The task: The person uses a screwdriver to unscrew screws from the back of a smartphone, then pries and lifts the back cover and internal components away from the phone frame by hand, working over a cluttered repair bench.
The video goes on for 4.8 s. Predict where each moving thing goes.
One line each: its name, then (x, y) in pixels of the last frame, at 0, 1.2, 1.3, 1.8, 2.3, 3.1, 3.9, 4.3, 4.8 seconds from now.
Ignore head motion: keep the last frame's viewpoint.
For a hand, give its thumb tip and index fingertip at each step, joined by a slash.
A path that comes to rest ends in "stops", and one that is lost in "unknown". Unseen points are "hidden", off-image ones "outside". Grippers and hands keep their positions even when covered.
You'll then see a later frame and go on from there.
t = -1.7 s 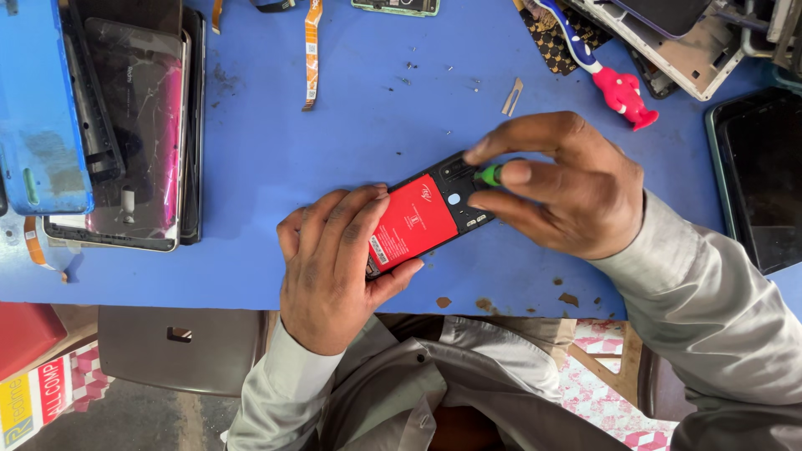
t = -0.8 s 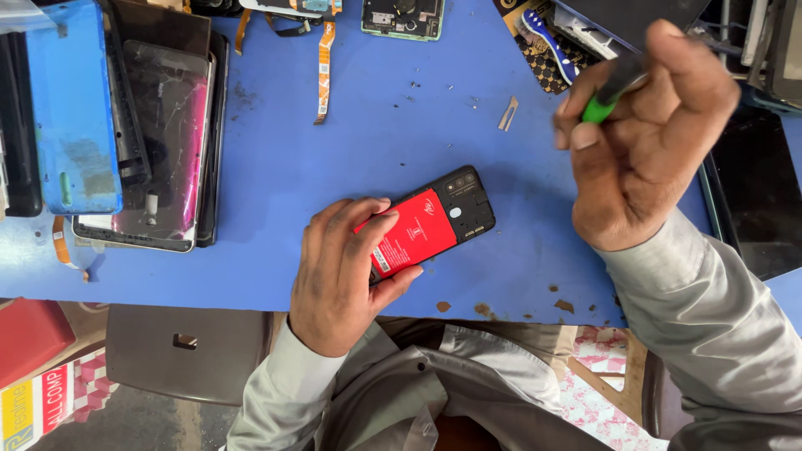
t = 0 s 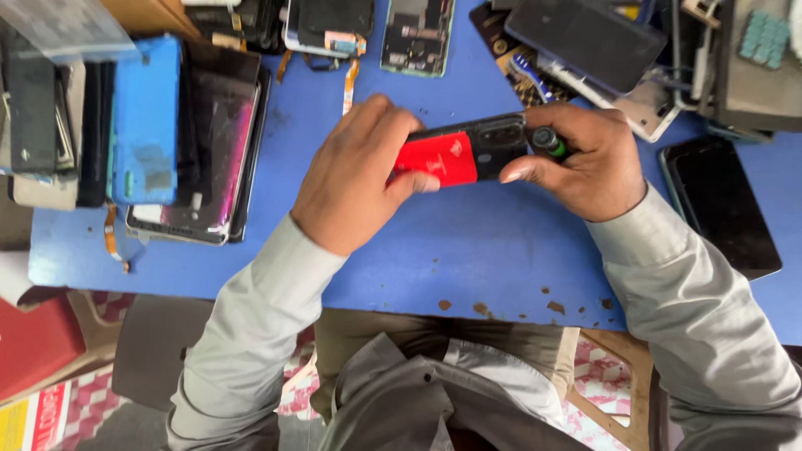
black smartphone with exposed red battery: (439, 158) (507, 104) (510, 91) (503, 103) (524, 110) (517, 116) (502, 119) stops
green and black screwdriver: (551, 145) (599, 119) (608, 120) (620, 122) (628, 124) (621, 129) (612, 118) (607, 113) (610, 97)
left hand: (436, 186)/(411, 134) (481, 73)/(535, 59) (469, 63)/(533, 54) (467, 62)/(537, 68) (503, 105)/(542, 69) (501, 138)/(543, 92) (489, 79)/(526, 100) (492, 66)/(522, 84) (486, 62)/(524, 97)
right hand: (502, 178)/(515, 128) (547, 116)/(603, 60) (558, 111)/(610, 59) (575, 106)/(620, 67) (572, 112)/(621, 83) (553, 125)/(608, 93) (555, 121)/(594, 91) (543, 121)/(589, 90) (562, 97)/(586, 87)

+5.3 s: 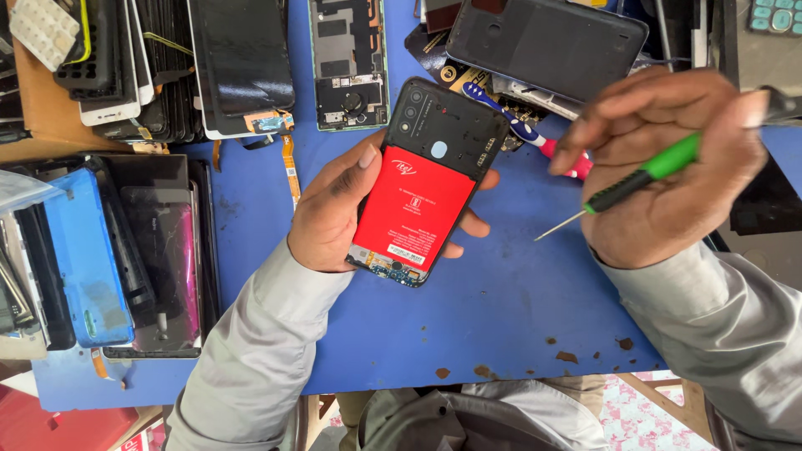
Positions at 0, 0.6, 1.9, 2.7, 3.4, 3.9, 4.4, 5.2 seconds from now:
black smartphone with exposed red battery: (424, 188) (448, 201) (446, 194) (433, 196) (436, 199) (441, 201) (447, 215) (468, 252)
green and black screwdriver: (664, 164) (621, 113) (616, 154) (520, 211) (514, 210) (517, 213) (583, 246) (617, 175)
left hand: (360, 150)/(452, 124) (420, 195)/(462, 142) (393, 178)/(475, 136) (407, 155)/(448, 140) (425, 162)/(447, 149) (436, 161)/(441, 157) (452, 180)/(462, 176) (486, 209)/(486, 218)
right hand: (712, 105)/(640, 100) (554, 145)/(587, 98) (625, 242)/(622, 106) (526, 229)/(500, 201) (519, 224)/(495, 200) (520, 227)/(499, 203) (541, 221)/(561, 205) (562, 177)/(578, 155)

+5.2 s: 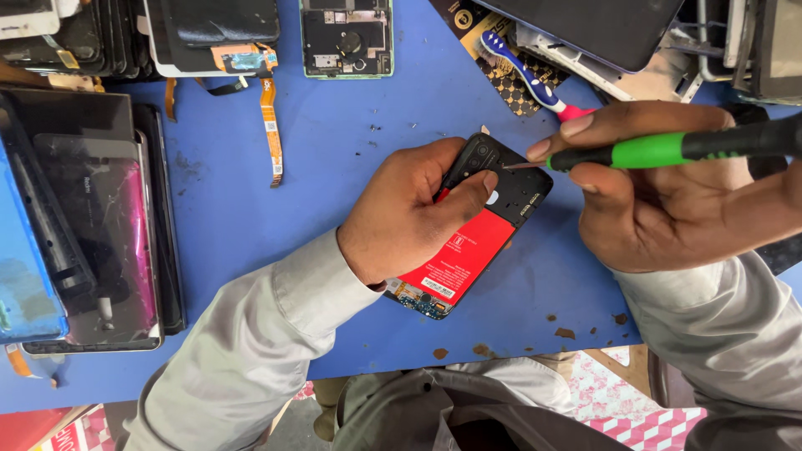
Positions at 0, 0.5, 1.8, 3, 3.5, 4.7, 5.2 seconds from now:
green and black screwdriver: (648, 152) (632, 166) (632, 167) (646, 169) (636, 173) (615, 188) (630, 175)
left hand: (493, 183)/(490, 192) (492, 180)/(481, 191) (493, 176)/(489, 181) (493, 174)/(494, 178) (491, 175)/(489, 180) stops
right hand: (584, 151)/(608, 127) (589, 172)/(665, 133) (580, 155)/(579, 138) (612, 144)/(606, 138) (582, 162)/(586, 140) (552, 185)/(553, 149) (569, 189)/(584, 122)

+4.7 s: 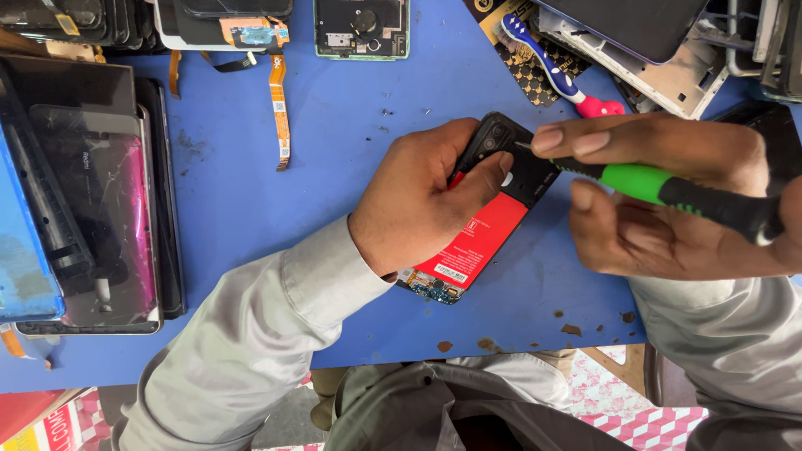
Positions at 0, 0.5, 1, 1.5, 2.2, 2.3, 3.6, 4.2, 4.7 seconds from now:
green and black screwdriver: (637, 182) (648, 170) (648, 167) (677, 151) (661, 164) (652, 174) (676, 166) (639, 194) (683, 154)
right hand: (570, 177)/(573, 139) (583, 183)/(604, 113) (591, 142)/(676, 112) (625, 129)/(626, 117) (604, 152)/(637, 133) (596, 147)/(614, 130) (631, 145)/(627, 130) (580, 142)/(597, 135) (625, 137)/(629, 118)

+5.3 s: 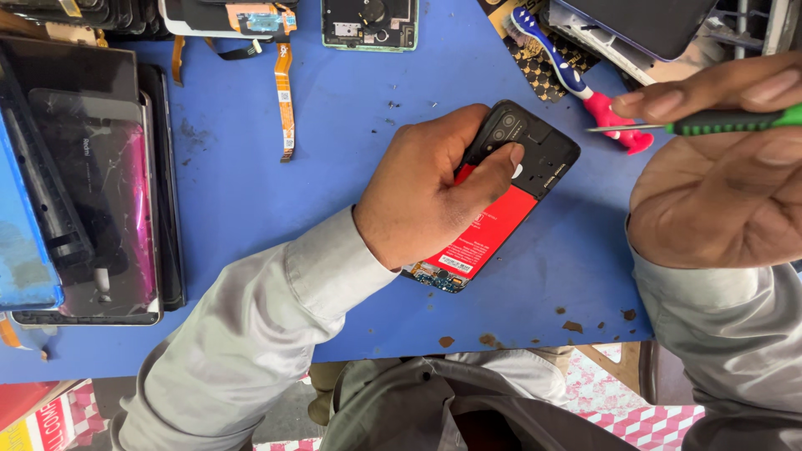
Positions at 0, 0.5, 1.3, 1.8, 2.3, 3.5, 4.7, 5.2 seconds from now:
black smartphone with exposed red battery: (491, 199) (488, 163) (495, 178) (500, 164) (486, 142) (492, 98) (487, 157) (492, 158)
green and black screwdriver: (752, 121) (679, 163) (591, 193) (579, 201) (580, 175) (621, 152) (595, 147) (608, 155)
left hand: (519, 151)/(501, 162) (512, 161)/(493, 136) (475, 191)/(466, 170) (471, 161)/(471, 146) (477, 146)/(469, 128) (415, 126)/(429, 81) (468, 104)/(501, 90) (433, 90)/(480, 127)
right hand: (723, 126)/(726, 93) (600, 129)/(662, 83) (514, 165)/(534, 138) (515, 150)/(528, 141) (505, 157)/(525, 108) (544, 133)/(571, 88) (517, 137)/(585, 31) (526, 155)/(650, 25)

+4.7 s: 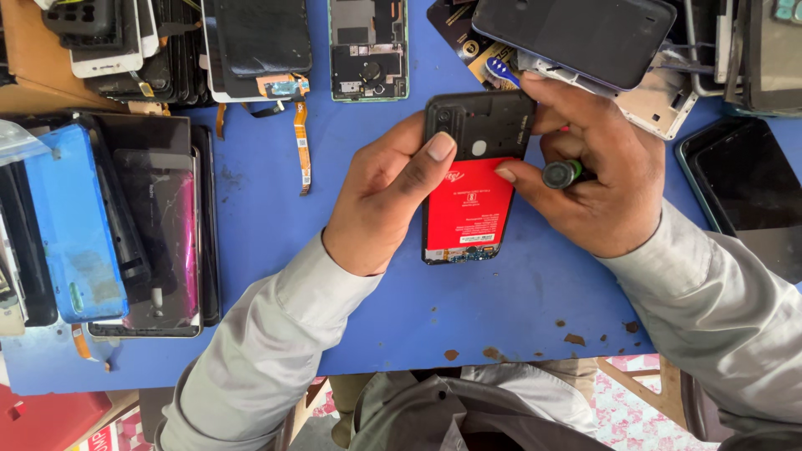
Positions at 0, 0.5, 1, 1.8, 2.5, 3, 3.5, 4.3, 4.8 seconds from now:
black smartphone with exposed red battery: (472, 184) (477, 186) (483, 195) (463, 234) (459, 200) (458, 205) (456, 202) (421, 199) (433, 200)
green and black screwdriver: (570, 170) (580, 177) (590, 173) (601, 159) (601, 151) (599, 152) (596, 147) (571, 214) (583, 161)
left hand: (443, 142)/(479, 128) (418, 132)/(467, 160) (425, 129)/(460, 181) (472, 237)/(495, 182) (462, 208)/(494, 140) (459, 213)/(489, 150) (461, 207)/(486, 143) (423, 183)/(458, 130) (422, 161)/(464, 129)
right hand: (504, 166)/(543, 76) (512, 181)/(595, 68) (513, 171)/(564, 86) (528, 147)/(546, 133) (532, 152)/(547, 122) (527, 156)/(545, 134) (525, 152)/(543, 129) (493, 204)/(515, 153) (515, 175)/(519, 100)

